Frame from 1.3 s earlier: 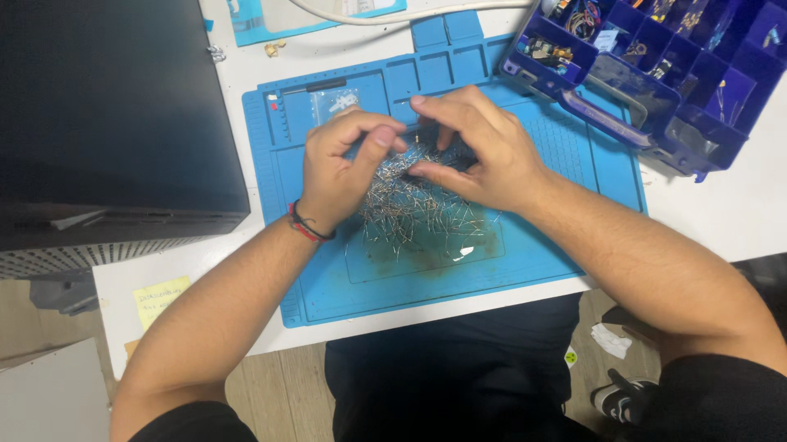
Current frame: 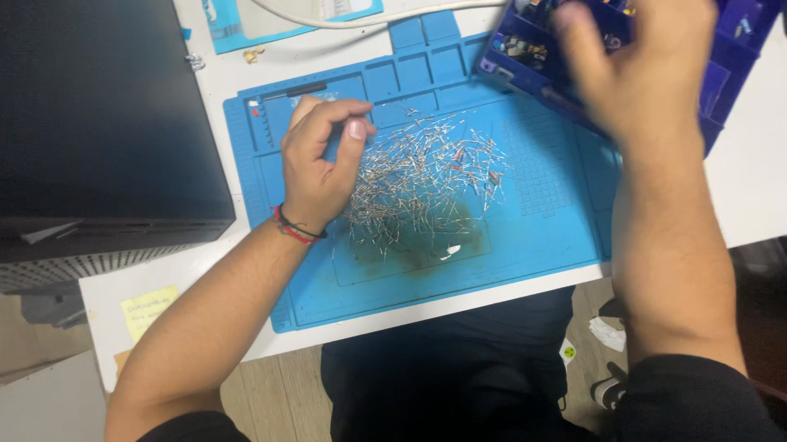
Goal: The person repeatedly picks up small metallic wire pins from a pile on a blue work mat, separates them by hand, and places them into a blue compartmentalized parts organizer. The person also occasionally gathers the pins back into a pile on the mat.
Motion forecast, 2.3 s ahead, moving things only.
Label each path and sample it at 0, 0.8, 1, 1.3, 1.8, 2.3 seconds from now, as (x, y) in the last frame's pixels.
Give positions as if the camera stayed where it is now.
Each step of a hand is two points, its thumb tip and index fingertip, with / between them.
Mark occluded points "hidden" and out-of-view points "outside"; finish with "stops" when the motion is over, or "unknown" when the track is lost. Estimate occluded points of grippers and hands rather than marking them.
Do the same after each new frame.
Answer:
small metal wire pin: hidden hidden hidden (399, 181) (406, 159) (406, 150)
left hand: (359, 129)/(370, 118) (334, 127)/(342, 102) (335, 127)/(343, 104) (361, 142)/(372, 130) (409, 171)/(409, 154) (402, 158)/(403, 152)
right hand: (570, 14)/(603, 3) (400, 207)/(390, 195) (400, 198)/(400, 196) (404, 187)/(407, 180) (411, 169)/(418, 159) (409, 155)/(417, 151)

